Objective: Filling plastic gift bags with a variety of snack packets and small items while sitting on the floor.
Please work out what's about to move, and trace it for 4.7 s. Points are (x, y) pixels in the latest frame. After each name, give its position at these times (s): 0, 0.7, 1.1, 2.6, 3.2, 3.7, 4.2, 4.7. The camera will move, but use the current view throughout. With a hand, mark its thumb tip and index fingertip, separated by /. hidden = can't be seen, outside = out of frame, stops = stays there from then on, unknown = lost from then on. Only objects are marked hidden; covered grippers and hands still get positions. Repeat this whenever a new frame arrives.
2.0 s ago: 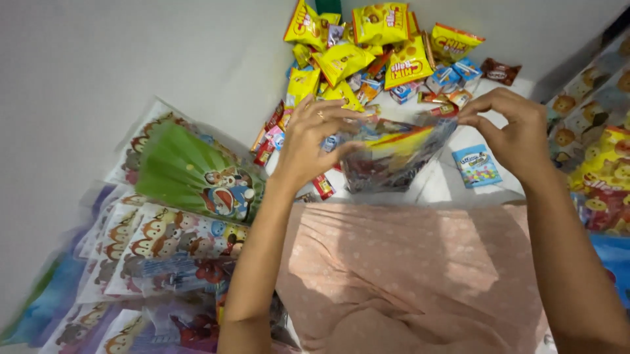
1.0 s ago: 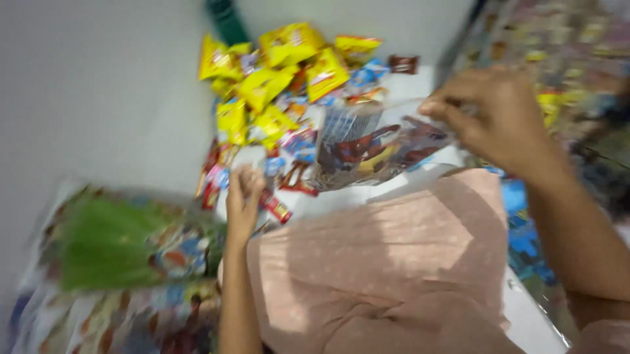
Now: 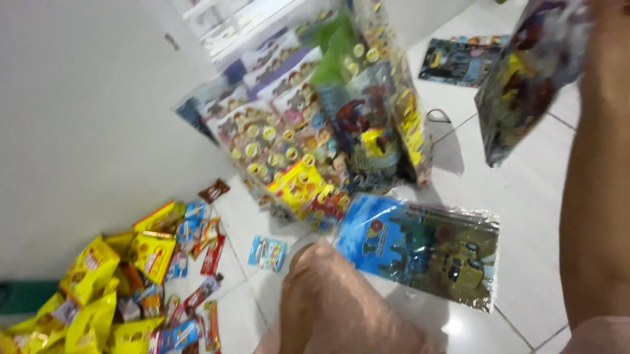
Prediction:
filled Spider-Man gift bag: (527, 79) (417, 119) (412, 137) (412, 137) (412, 137) hidden hidden hidden
blue Tayo gift bag: (418, 251) (418, 251) (418, 251) (391, 257) (196, 300) outside outside outside
left hand: (319, 282)/(318, 279) (352, 240)/(352, 229) (357, 249)/(357, 241) (314, 285)/(311, 283) (179, 346)/(156, 332) outside outside outside
right hand: outside (415, 22)/(415, 14) (479, 74)/(474, 74) (380, 236)/(384, 221) (226, 264)/(222, 248) outside/(137, 344) outside (259, 353)/(260, 347)

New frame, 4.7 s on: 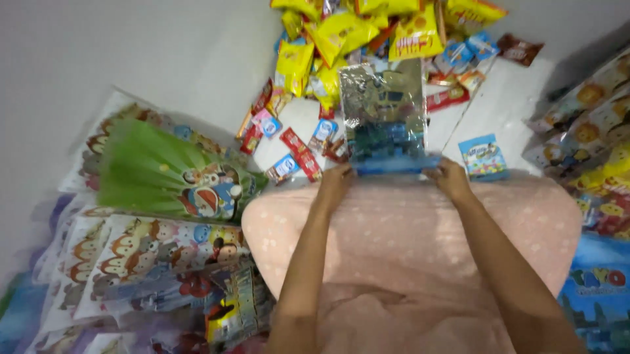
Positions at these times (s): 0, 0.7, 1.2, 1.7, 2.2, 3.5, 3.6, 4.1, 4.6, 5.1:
small blue milk carton: (283, 168) (283, 168) (283, 168) (283, 168) (283, 168) (288, 167) (289, 168) (379, 147) (407, 172) (409, 173)
left hand: (353, 173)/(359, 168) (363, 181)/(358, 159) (366, 189)/(368, 165) (384, 188)/(384, 183) (363, 186)/(376, 185) (290, 176)/(279, 163) (292, 178)/(278, 165) (390, 158)/(376, 136) (389, 184)/(392, 157) (362, 183)/(361, 182)
right hand: (424, 173)/(428, 171) (411, 179)/(415, 170) (408, 187)/(411, 177) (406, 187)/(410, 177) (408, 182)/(409, 173) (422, 183)/(407, 161) (421, 182)/(406, 161) (414, 185)/(406, 161) (403, 185)/(411, 165) (409, 184)/(412, 166)

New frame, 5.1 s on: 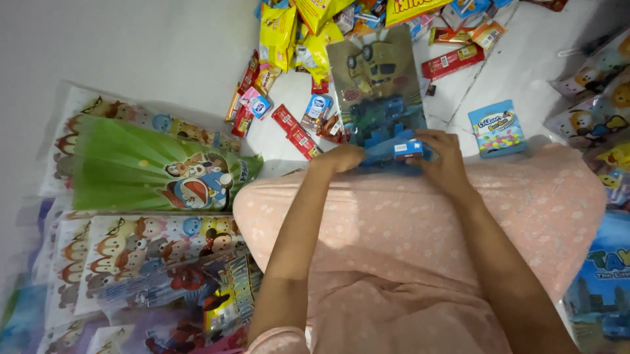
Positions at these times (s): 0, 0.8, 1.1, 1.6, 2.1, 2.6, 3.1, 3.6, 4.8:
blue Tayo gift bag: (380, 98) (381, 84) (378, 73) (380, 76) (377, 73) (369, 84) (370, 83) (375, 78) (371, 77)
red wafer packet: (453, 61) (453, 61) (453, 61) (441, 60) (448, 81) (404, 125) (391, 142) (394, 161) (394, 161)
orange and white snack packet: (486, 34) (486, 34) (486, 34) (486, 34) (486, 34) (486, 34) (486, 34) (486, 34) (376, 141)
orange-red bar with gold ends: (450, 35) (450, 35) (450, 35) (450, 35) (442, 72) (450, 79) stops
left hand: (359, 161)/(359, 158) (362, 147)/(370, 130) (364, 140)/(374, 135) (360, 134)/(372, 122) (363, 136)/(373, 124) (362, 146)/(370, 131) (362, 148)/(371, 132) (364, 146)/(373, 129) (364, 151)/(367, 127)
right hand: (408, 161)/(411, 141) (417, 156)/(416, 125) (445, 87)/(448, 65) (445, 70)/(457, 25) (453, 90)/(460, 81) (401, 122)/(419, 121) (393, 142)/(404, 126) (432, 99)/(448, 83) (377, 148)/(380, 134)

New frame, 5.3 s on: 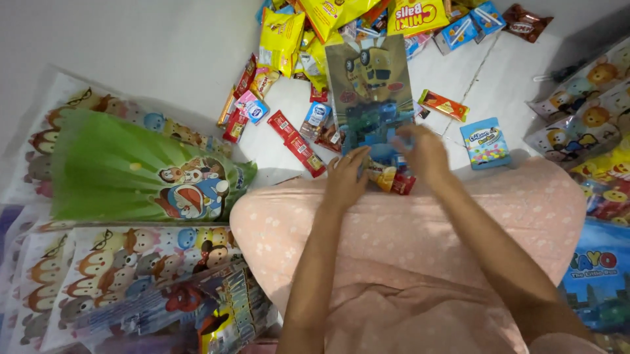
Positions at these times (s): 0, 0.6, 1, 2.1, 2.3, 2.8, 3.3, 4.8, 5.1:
orange-red bar with gold ends: (444, 105) (434, 111) (400, 168) (382, 176) stops
brown and lilac snack sachet: (420, 113) hidden hidden (419, 117) (420, 121) (419, 134) (436, 144) hidden hidden
left hand: (365, 173)/(371, 149) (366, 176)/(371, 150) (363, 176)/(369, 151) (365, 176)/(372, 151) (366, 175)/(373, 150) (366, 175)/(371, 149) (365, 173)/(368, 148) (268, 62)/(255, 47) (266, 61)/(258, 46)
right hand: (395, 141)/(400, 134) (440, 128)/(450, 115) (403, 178)/(400, 164) (414, 125)/(419, 118) (416, 123)/(415, 120) (406, 139)/(411, 120) (433, 149)/(433, 139) (413, 171)/(410, 149) (416, 179)/(408, 159)

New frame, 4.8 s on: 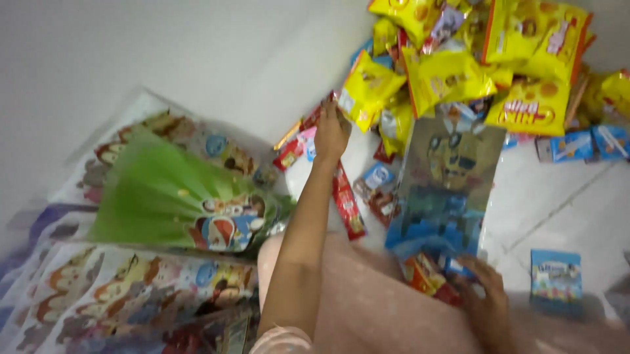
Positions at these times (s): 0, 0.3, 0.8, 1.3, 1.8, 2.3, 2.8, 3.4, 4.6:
blue Tayo gift bag: (445, 192) (442, 190) (441, 181) (440, 201) (439, 202) (440, 201) (442, 200) (439, 206) (454, 219)
red wafer packet: (446, 292) (446, 292) (446, 292) (446, 292) (446, 292) (446, 292) (438, 292) (433, 267) (430, 264)
orange and white snack packet: (421, 274) (421, 274) (421, 274) (421, 274) (421, 274) (421, 274) (422, 272) (420, 257) hidden
orange-red bar with gold ends: (425, 272) (425, 272) (425, 272) (425, 272) (425, 272) (425, 272) (421, 269) (424, 259) hidden
small dark red snack packet: (330, 101) (330, 100) (320, 106) (415, 265) (423, 267) (423, 267) (423, 267) hidden hidden
yellow Chiki Balls packet: (368, 90) (368, 90) (358, 91) (374, 132) stops
left hand: (344, 117)/(337, 99) (341, 111)/(338, 94) (327, 121)/(323, 108) (420, 267)/(422, 262) (397, 282)/(407, 280) (404, 272)/(402, 272) (404, 269)/(400, 267) (403, 267)/(399, 263) (391, 257)/(393, 256)
right hand: (457, 285)/(462, 262) (455, 290)/(454, 265) (453, 274)/(456, 251) (456, 280)/(469, 258) (465, 276)/(469, 268) (464, 285)/(467, 272) (425, 303)/(447, 290) (426, 273)/(440, 270) (495, 278)/(499, 281)

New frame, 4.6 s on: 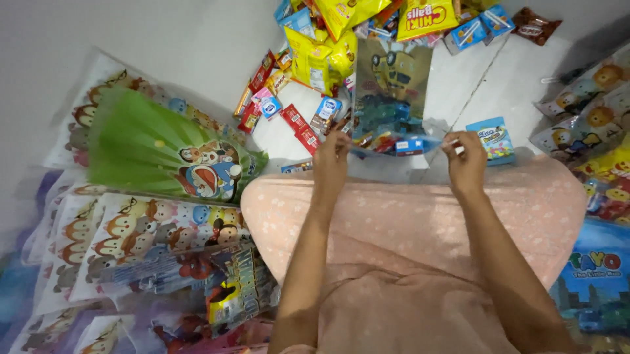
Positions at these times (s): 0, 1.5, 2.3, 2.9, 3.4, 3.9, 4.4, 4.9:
blue Tayo gift bag: (391, 98) (397, 97) (392, 103) (407, 97) (406, 98) (411, 100) (408, 97) (382, 99)
left hand: (349, 144)/(349, 141) (385, 143)/(367, 135) (399, 147)/(367, 133) (404, 153)/(389, 140) (404, 155)/(386, 134) (411, 152)/(384, 131) (398, 147)/(383, 129) (377, 138)/(371, 124)
right hand: (441, 142)/(443, 142) (404, 163)/(419, 151) (414, 156)/(421, 150) (427, 148)/(430, 159) (424, 144)/(432, 141) (448, 130)/(445, 140) (425, 158)/(427, 143) (431, 169)/(436, 144)

